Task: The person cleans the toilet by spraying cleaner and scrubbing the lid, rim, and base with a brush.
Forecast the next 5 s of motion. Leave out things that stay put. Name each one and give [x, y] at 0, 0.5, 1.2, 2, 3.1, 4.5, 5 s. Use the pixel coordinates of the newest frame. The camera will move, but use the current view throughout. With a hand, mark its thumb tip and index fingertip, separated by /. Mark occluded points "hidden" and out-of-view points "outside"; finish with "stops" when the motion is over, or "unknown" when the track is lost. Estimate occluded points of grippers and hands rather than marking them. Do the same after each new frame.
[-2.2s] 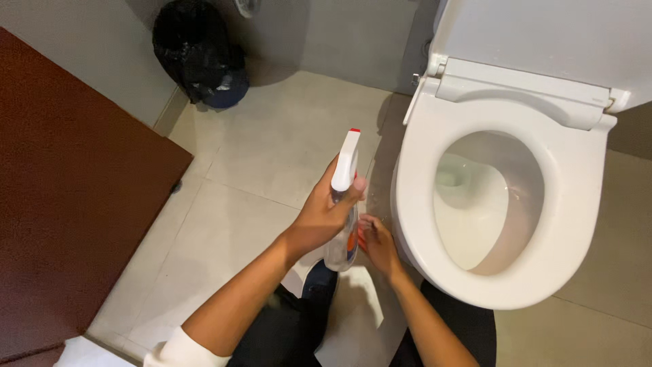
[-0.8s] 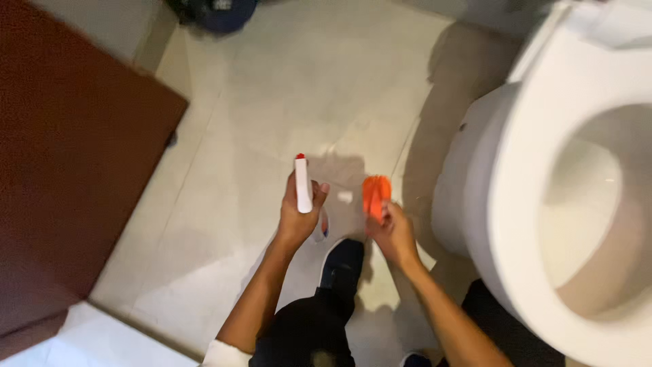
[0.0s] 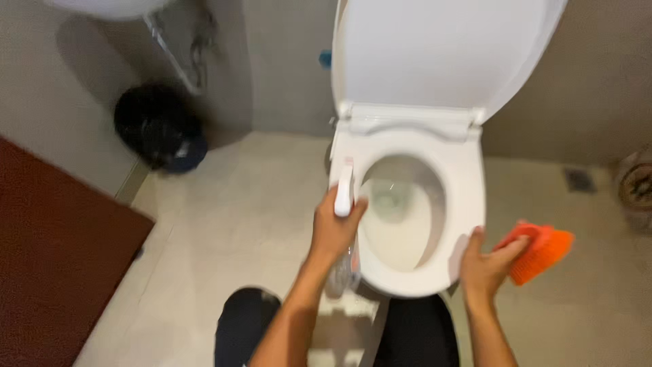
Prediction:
clear spray bottle with white trigger head: [344, 232] [392, 230] [380, 220] [336, 269] [369, 333] [419, 310] [438, 266]
orange scrub brush: [536, 251] [515, 232] [511, 229] [513, 235] [506, 259] [508, 260] [511, 240]
left hand: [364, 195]/[357, 180] [412, 201]/[409, 200] [390, 174]/[385, 179] [346, 225]/[343, 230] [390, 321]/[385, 314] [457, 276]/[443, 274] [466, 227]/[456, 246]
right hand: [483, 230]/[530, 224] [463, 221]/[501, 219] [463, 219]/[493, 216] [466, 224]/[488, 224] [468, 247]/[489, 253] [496, 245]/[483, 240] [490, 223]/[480, 231]

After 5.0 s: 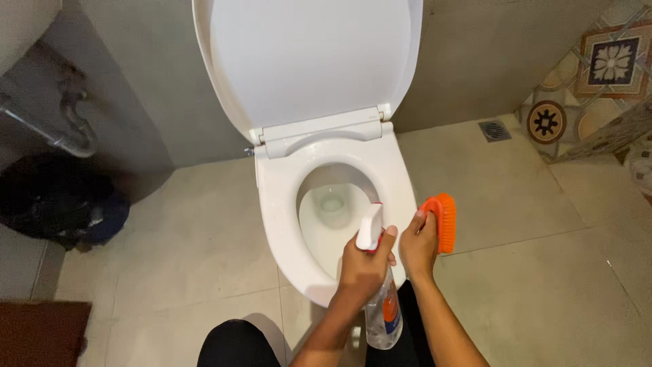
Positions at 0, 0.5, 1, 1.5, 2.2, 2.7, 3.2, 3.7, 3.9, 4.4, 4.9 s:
clear spray bottle with white trigger head: [379, 280] [361, 237] [357, 228] [342, 226] [263, 252] [243, 268] [248, 297] [219, 303] [207, 301] [207, 296] [210, 283]
orange scrub brush: [441, 222] [440, 221] [433, 204] [432, 202] [431, 202] [433, 202] [431, 203] [389, 218] [286, 256] [253, 280] [237, 265]
left hand: [394, 233]/[390, 254] [383, 198]/[375, 203] [375, 192]/[369, 200] [355, 192]/[353, 199] [280, 217]/[280, 221] [263, 248]/[265, 239] [270, 285]/[271, 277] [243, 296]/[245, 275] [229, 289]/[220, 267] [217, 286]/[208, 280] [224, 276]/[213, 272]
right hand: [420, 212]/[415, 220] [421, 212]/[420, 212] [402, 204]/[408, 205] [399, 204]/[403, 204] [401, 207]/[407, 206] [408, 213]/[411, 207] [403, 214]/[409, 206] [362, 235]/[372, 221] [280, 282]/[279, 270] [243, 289]/[248, 287] [235, 270]/[243, 269]

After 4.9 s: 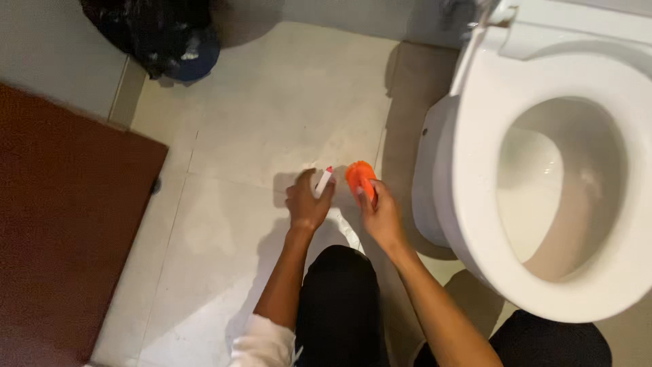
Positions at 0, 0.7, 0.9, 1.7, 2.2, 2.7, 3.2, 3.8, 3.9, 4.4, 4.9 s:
orange scrub brush: [362, 181] [486, 182] [484, 156] [501, 69] [562, 56] [517, 52] [609, 54] [588, 33] [580, 24] [647, 25] [536, 66]
left hand: [339, 186]/[321, 175] [453, 155]/[465, 142] [456, 164]/[454, 139] [490, 149]/[452, 123] [487, 149]/[451, 121] [484, 136]/[443, 111] [488, 134]/[447, 111] [487, 126]/[449, 110] stops
right hand: [361, 188]/[366, 188] [476, 187]/[490, 168] [485, 158]/[490, 140] [500, 79]/[502, 52] [522, 86]/[526, 60] [493, 86]/[493, 63] [579, 80]/[587, 55] [573, 37]/[573, 18] [566, 32]/[566, 10] [624, 34]/[628, 7] [524, 87]/[525, 63]

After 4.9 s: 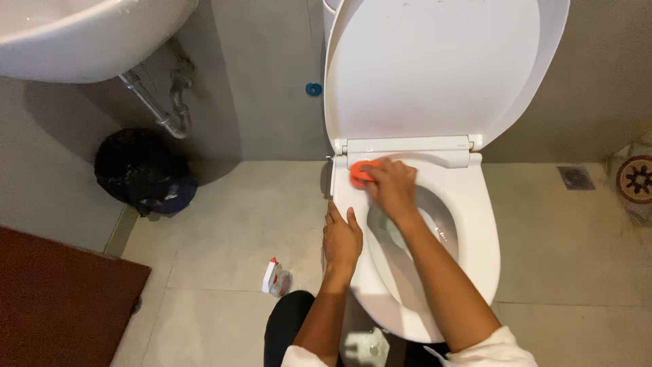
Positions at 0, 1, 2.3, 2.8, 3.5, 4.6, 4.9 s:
orange scrub brush: [371, 172] [384, 168] [456, 178] [474, 224] [469, 185] [478, 289] [444, 311]
left hand: [348, 211]/[330, 206] [351, 212]/[330, 207] [370, 231]/[333, 208] [375, 234]/[337, 209] [375, 228]/[338, 203] [362, 238]/[343, 214] [354, 265]/[351, 242]
right hand: [370, 184]/[364, 171] [384, 176]/[381, 163] [459, 179]/[455, 168] [473, 221]/[469, 210] [469, 186]/[466, 176] [472, 288]/[476, 277] [443, 310]/[456, 298]

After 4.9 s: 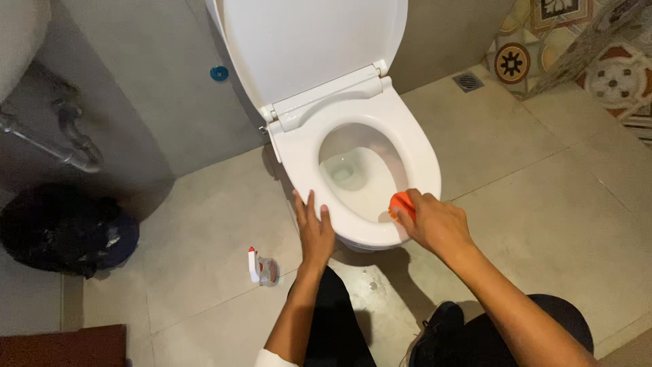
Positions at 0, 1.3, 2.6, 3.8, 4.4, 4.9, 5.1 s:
orange scrub brush: [406, 208] [380, 228] [311, 187] [308, 127] [277, 144] [316, 101] [318, 101]
left hand: [321, 207]/[311, 190] [313, 238]/[304, 220] [335, 239]/[321, 222] [301, 184]/[289, 179] [297, 176]/[286, 181] stops
right hand: [405, 207]/[412, 195] [371, 234]/[374, 215] [305, 198]/[310, 182] [308, 132]/[307, 118] [278, 156]/[271, 141] [306, 127]/[304, 112] [314, 115]/[309, 99]

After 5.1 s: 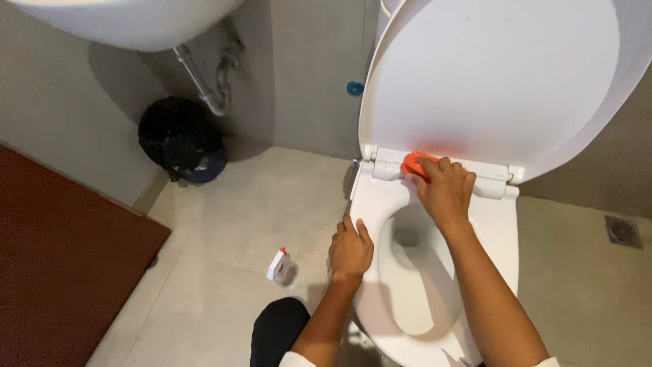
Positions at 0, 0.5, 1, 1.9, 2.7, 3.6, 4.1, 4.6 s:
orange scrub brush: [426, 166] [402, 158] [489, 173] [430, 161] [500, 212] [368, 179] [355, 243] [360, 269]
left hand: [358, 220]/[348, 216] [358, 220]/[347, 217] [360, 218]/[349, 215] [358, 218]/[347, 216] [358, 216]/[350, 215] [326, 221]/[339, 217] [309, 235]/[338, 237] [337, 259]/[345, 248]
right hand: [412, 177]/[418, 159] [394, 167]/[398, 149] [482, 177]/[491, 160] [419, 173]/[424, 156] [493, 217]/[500, 198] [360, 185]/[368, 171] [345, 245]/[359, 232] [349, 269]/[364, 259]

